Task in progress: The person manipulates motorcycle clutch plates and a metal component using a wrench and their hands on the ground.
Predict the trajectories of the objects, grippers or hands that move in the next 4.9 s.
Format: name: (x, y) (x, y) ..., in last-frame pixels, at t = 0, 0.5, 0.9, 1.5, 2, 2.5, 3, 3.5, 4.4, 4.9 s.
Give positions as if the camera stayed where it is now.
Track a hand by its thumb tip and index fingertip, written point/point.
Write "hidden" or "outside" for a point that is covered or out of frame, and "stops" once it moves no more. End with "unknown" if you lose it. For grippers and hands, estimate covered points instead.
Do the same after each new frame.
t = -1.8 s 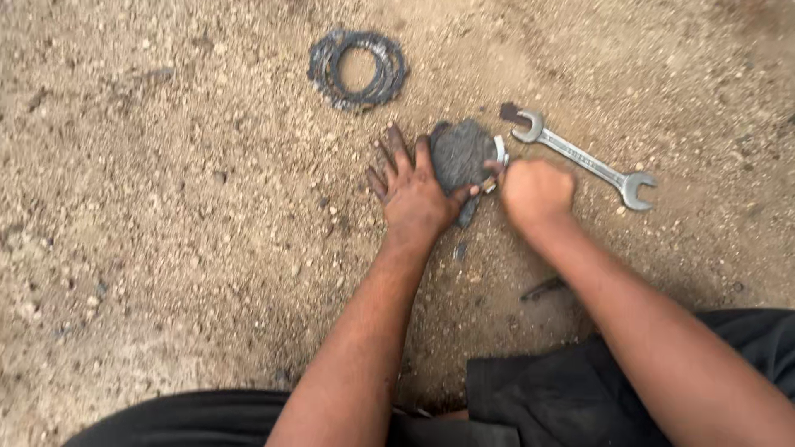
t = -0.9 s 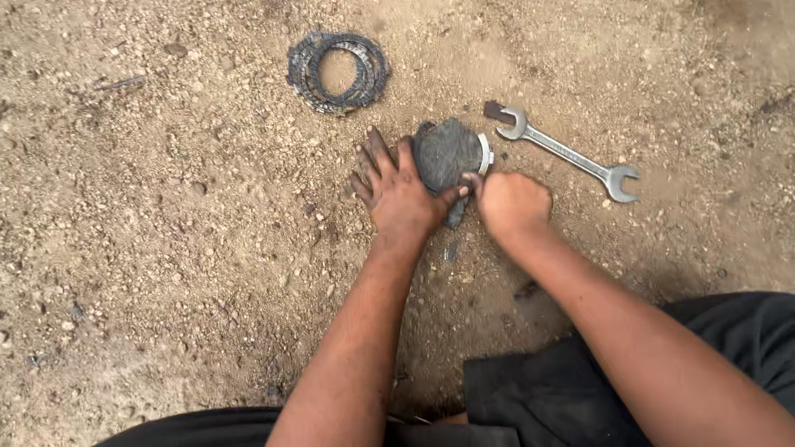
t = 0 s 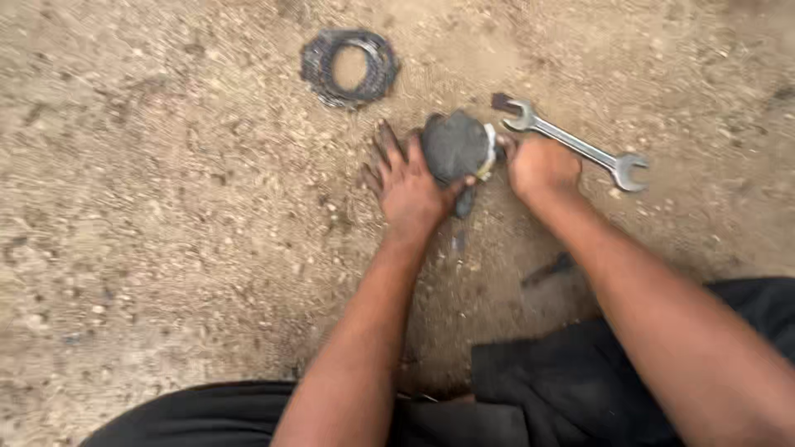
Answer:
broken C-shaped clutch plate: (486, 163) (479, 153) (477, 162) (487, 145) (478, 127) (488, 158) (488, 159) (475, 170) (475, 174) (476, 176)
small dark piece of sandpaper: (502, 145) (580, 110) (558, 128) (552, 124) (565, 118) (538, 155) (563, 112) (545, 122) (491, 172) (496, 168)
left hand: (471, 182)/(408, 129) (434, 144)/(404, 130) (419, 139)/(407, 133) (430, 121)/(427, 112) (405, 112)/(396, 84) (423, 141)/(424, 131) (444, 151)/(402, 120) (445, 183)/(440, 159) (455, 190)/(453, 170) (454, 192)/(463, 162)
right hand: (503, 144)/(527, 165) (589, 107)/(582, 130) (565, 123)/(558, 145) (564, 134)/(568, 132) (578, 120)/(589, 113) (544, 160)/(558, 171) (570, 123)/(581, 110) (554, 135)/(558, 112) (490, 183)/(490, 175) (494, 178)/(495, 174)

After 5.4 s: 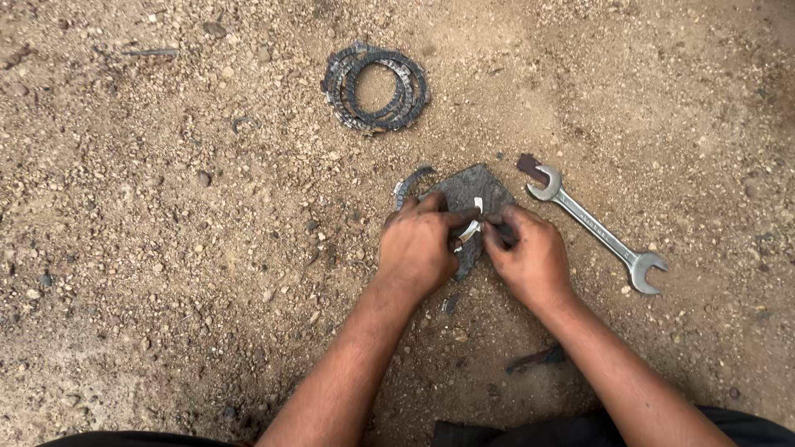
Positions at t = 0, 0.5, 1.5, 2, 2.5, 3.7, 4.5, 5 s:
broken C-shaped clutch plate: (468, 232) (474, 229) (476, 234) (482, 228) (480, 225) (480, 236) (483, 229) (487, 225)
small dark piece of sandpaper: (497, 227) (488, 238) (494, 240) (490, 247) (491, 244) (500, 233) (492, 243) (503, 232)
left hand: (442, 248)/(475, 213) (452, 241)/(483, 214) (456, 268)/(488, 212) (460, 261)/(488, 211) (460, 257)/(478, 214) (458, 266)/(492, 214) (460, 259)/(492, 210) (463, 262)/(489, 211)
right hand: (488, 231)/(493, 229) (482, 248)/(486, 236) (483, 244)/(488, 238) (479, 250)/(485, 248) (480, 250)/(488, 237) (493, 241)/(498, 236) (490, 248)/(494, 239) (495, 239)/(497, 229)

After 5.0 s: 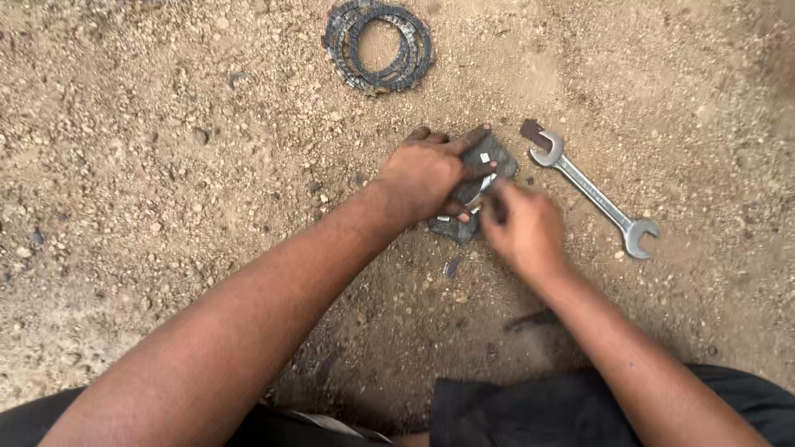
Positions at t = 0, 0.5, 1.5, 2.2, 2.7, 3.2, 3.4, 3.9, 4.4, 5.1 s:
small dark piece of sandpaper: (494, 199) (490, 208) (501, 196) (500, 190) (500, 185) (533, 191) (517, 198) (503, 193) (509, 194) (497, 195)
left hand: (458, 227)/(483, 177) (458, 224)/(488, 176) (462, 226)/(495, 173) (460, 225)/(496, 172) (464, 222)/(496, 167) (464, 231)/(498, 172) (463, 230)/(496, 181) (462, 229)/(513, 161) (463, 229)/(510, 169) (464, 227)/(509, 168)
right hand: (488, 205)/(488, 196) (480, 213)/(486, 204) (492, 205)/(490, 197) (492, 199)/(498, 180) (493, 195)/(498, 182) (517, 187)/(521, 183) (501, 196)/(505, 186) (496, 203)/(501, 184) (510, 210)/(513, 195) (491, 206)/(503, 205)

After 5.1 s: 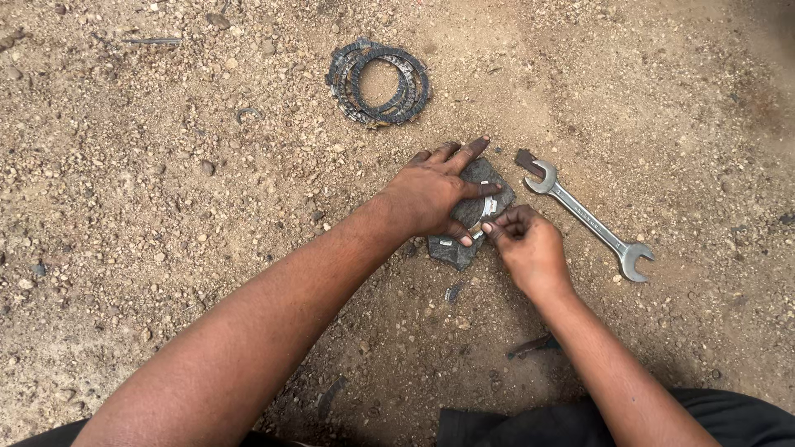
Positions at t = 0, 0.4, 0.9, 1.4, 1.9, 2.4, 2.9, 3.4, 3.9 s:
small dark piece of sandpaper: (491, 221) (502, 202) (490, 225) (486, 229) (487, 222) (494, 211) (493, 209) (488, 223) (597, 231)
right hand: (486, 232)/(497, 231) (487, 214)/(497, 222) (482, 234)/(486, 234) (476, 232)/(481, 222) (487, 230)/(493, 232) (488, 216)/(492, 212) (487, 216)/(499, 217) (481, 229)/(487, 226) (579, 240)/(582, 236)

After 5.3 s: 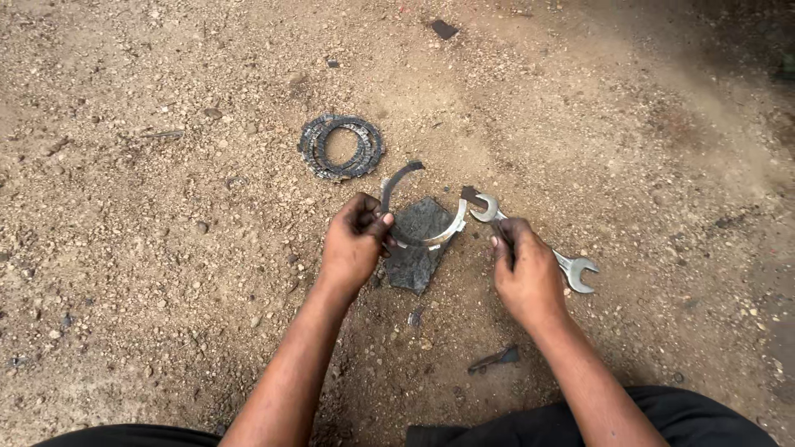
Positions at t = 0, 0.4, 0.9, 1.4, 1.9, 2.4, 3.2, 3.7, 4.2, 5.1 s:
broken C-shaped clutch plate: (443, 235) (443, 234) (441, 231) (446, 234) (435, 245) (427, 251) (424, 248) (430, 249) (433, 251) (439, 249)
small dark piece of sandpaper: (499, 230) (487, 250) hidden hidden hidden (525, 254) (517, 252) (495, 258) (464, 248) (440, 262)
left hand: (388, 219)/(386, 220) (387, 214)/(385, 216) (383, 210)/(382, 212) (384, 213)/(384, 212) (383, 209)/(383, 212) (374, 221)/(374, 225) (386, 238)/(381, 230) (397, 256)/(403, 255) (407, 261)/(414, 260) (414, 260)/(417, 251)
right hand: (498, 242)/(502, 228) (480, 256)/(470, 216) (474, 260)/(470, 231) (460, 267)/(443, 233) (474, 271)/(461, 239) (526, 233)/(487, 217) (524, 243)/(507, 230) (492, 258)/(489, 248) (466, 255)/(459, 242) (447, 278)/(438, 260)

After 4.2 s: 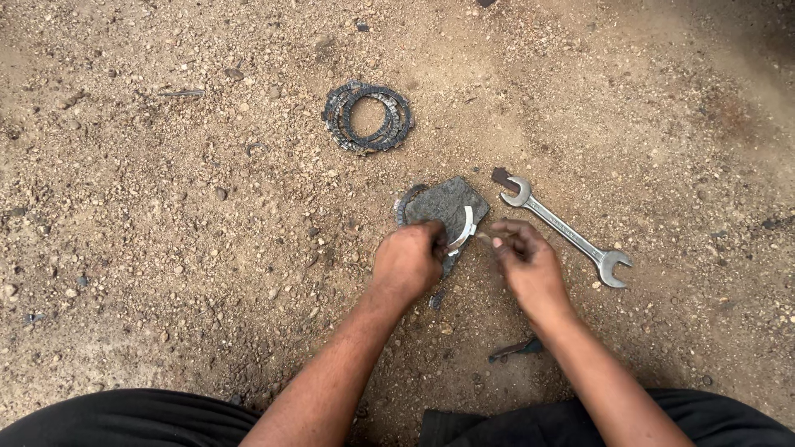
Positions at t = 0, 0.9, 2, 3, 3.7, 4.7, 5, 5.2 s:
small dark piece of sandpaper: (493, 237) (466, 250) (475, 242) (470, 250) (473, 252) (477, 248) (473, 248) (480, 239)
right hand: (495, 245)/(488, 230) (471, 267)/(463, 247) (467, 251)/(474, 253) (465, 250)/(465, 262) (471, 246)/(473, 259) (471, 250)/(479, 252) (472, 247)/(485, 253) (469, 244)/(481, 247)

